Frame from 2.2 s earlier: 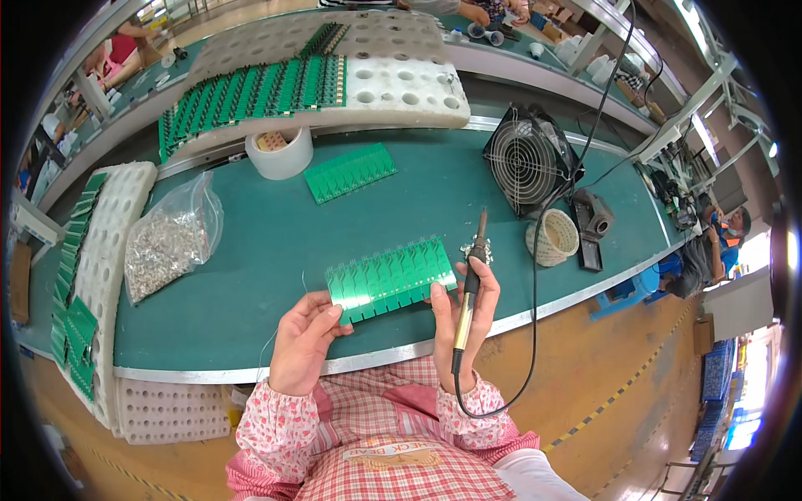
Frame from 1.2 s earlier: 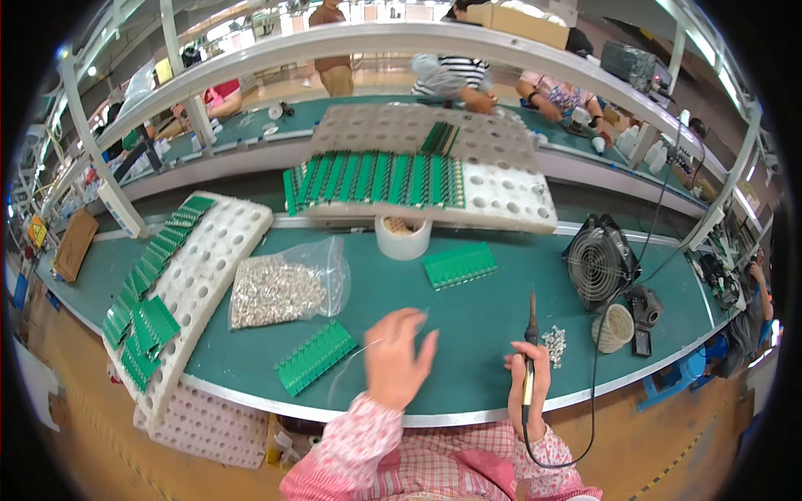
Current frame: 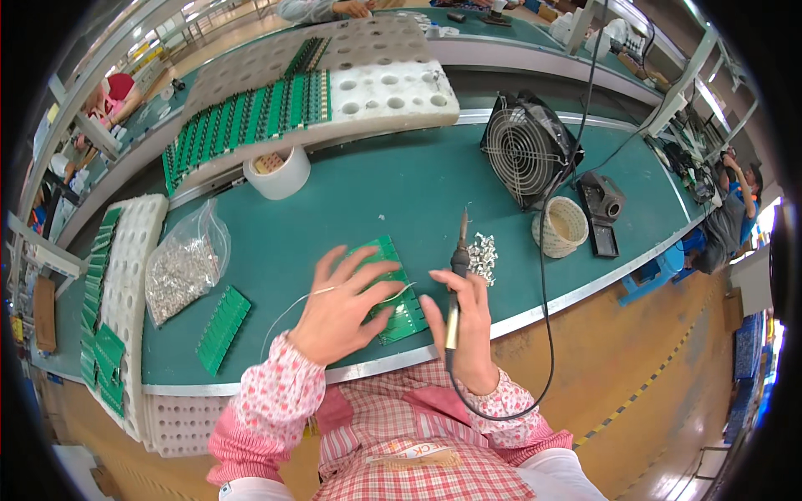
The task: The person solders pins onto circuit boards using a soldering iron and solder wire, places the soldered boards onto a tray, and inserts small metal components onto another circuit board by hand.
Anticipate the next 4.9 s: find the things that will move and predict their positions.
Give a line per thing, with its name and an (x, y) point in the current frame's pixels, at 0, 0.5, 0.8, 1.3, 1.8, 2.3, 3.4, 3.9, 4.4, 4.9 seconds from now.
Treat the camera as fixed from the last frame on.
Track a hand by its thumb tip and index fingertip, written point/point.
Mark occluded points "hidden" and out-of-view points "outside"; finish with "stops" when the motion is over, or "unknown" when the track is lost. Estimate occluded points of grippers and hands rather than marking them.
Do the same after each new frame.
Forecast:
green circuit board panel: (390, 289) (379, 306) stops
soldering iron: (456, 286) (429, 318) (429, 312) (466, 295) (443, 288) (437, 287) (438, 283) (438, 284) (451, 292) (441, 293)
thin solder wire: (308, 296) (302, 345) (315, 340) (307, 284) (299, 276) (297, 279) stops
left hand: (384, 306)/(396, 290) (365, 336)/(354, 338) (372, 344)/(357, 348) (353, 282)/(350, 286) (347, 277)/(336, 292) (350, 277)/(343, 286) (356, 275)/(352, 282) unknown
right hand: (433, 299)/(441, 274) (404, 346)/(408, 313) (412, 340)/(412, 327) (449, 295)/(457, 283) (436, 281)/(443, 279) (429, 282)/(436, 278) (432, 277)/(438, 276) (430, 276)/(437, 276) (445, 284)/(450, 283) (430, 284)/(436, 285)

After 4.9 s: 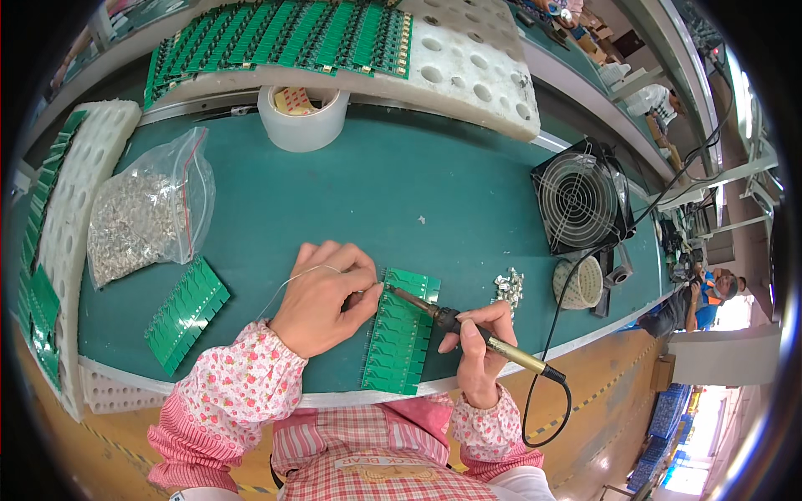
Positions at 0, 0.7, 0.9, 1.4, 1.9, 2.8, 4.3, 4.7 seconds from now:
thin solder wire: (298, 274) (295, 274) (296, 275) (296, 276) (298, 275) (296, 276) (258, 316) (263, 314)
right hand: (466, 319)/(467, 319) (462, 321)/(467, 321) (464, 322)/(466, 320) (458, 326)/(462, 323) (463, 327)/(469, 322) (451, 326)/(457, 322) (470, 327)/(471, 323) (469, 326)/(469, 322)

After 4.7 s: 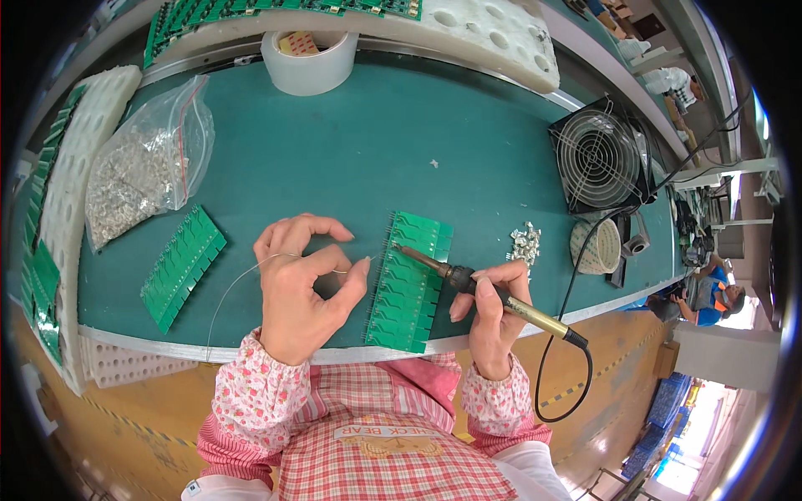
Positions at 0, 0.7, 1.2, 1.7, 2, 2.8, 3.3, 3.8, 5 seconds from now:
right hand: (483, 280)/(482, 276) (479, 285)/(480, 282) (481, 286)/(482, 283) (478, 283)/(479, 279) (478, 284)/(478, 279) (490, 286)/(488, 282) (483, 295)/(480, 292) (478, 296)/(475, 293) (477, 294)/(474, 290)

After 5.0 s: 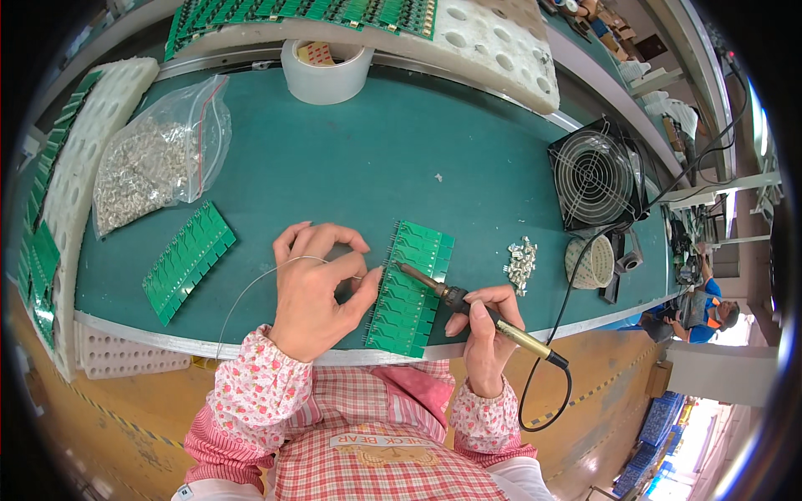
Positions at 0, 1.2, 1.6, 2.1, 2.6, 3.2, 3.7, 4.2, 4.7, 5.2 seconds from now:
soldering iron: (479, 311) (479, 325) (476, 323) (476, 324) (479, 323) (482, 323) (485, 323) (475, 324) (475, 325) (482, 337)
left hand: (372, 276)/(353, 286) (363, 288)/(341, 300) (371, 288)/(348, 301) (367, 287)/(345, 301) (367, 285)/(347, 297) (371, 284)/(352, 293) (367, 282)/(349, 289) (372, 286)/(354, 296) (374, 283)/(353, 295) (362, 296)/(346, 303)

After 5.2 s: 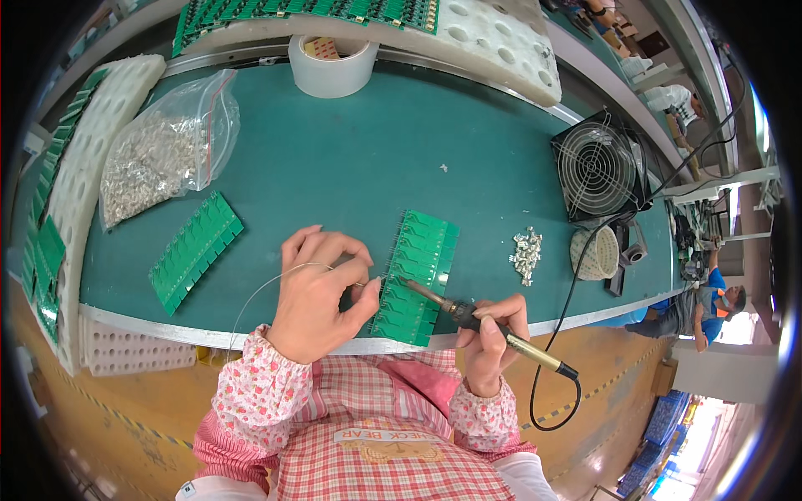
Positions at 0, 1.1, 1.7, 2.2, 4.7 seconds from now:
soldering iron: (487, 326) (478, 323) (478, 324) (483, 325) (460, 276)
right hand: (490, 315)/(484, 311) (477, 315)/(474, 313) (477, 315)/(473, 314) (485, 317)/(480, 313) (428, 291)/(456, 254)

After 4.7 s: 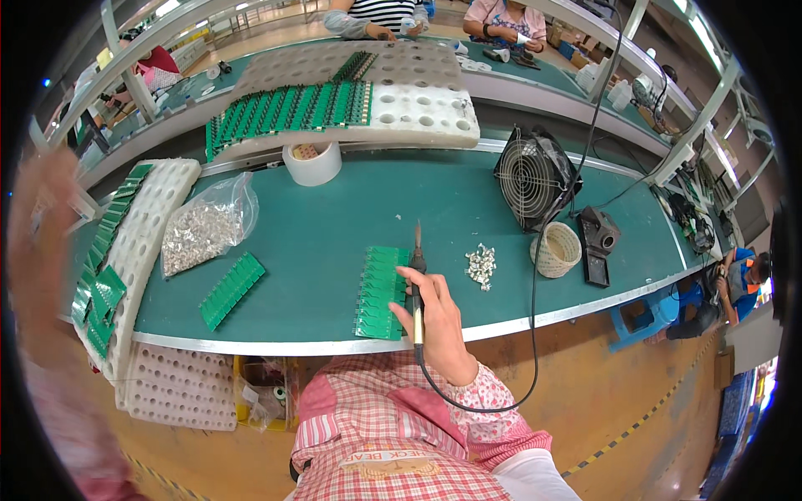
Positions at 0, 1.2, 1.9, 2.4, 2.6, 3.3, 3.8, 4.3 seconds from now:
soldering iron: (417, 291) (436, 316) (436, 315) (435, 316) (434, 316) (434, 321) (440, 329) (435, 330)
left hand: (62, 186)/(64, 189) (342, 317)/(332, 328) (344, 319)/(334, 328) (343, 317)/(334, 324) (342, 317)/(335, 323) (346, 317)/(337, 322) (341, 320)/(331, 330) (345, 324)/(335, 332)
right hand: (398, 309)/(406, 272) (433, 310)/(433, 310) (435, 307)/(434, 308) (438, 311)/(436, 308) (435, 310)/(431, 309) (432, 315)/(431, 313) (442, 324)/(439, 321) (434, 326)/(432, 324)

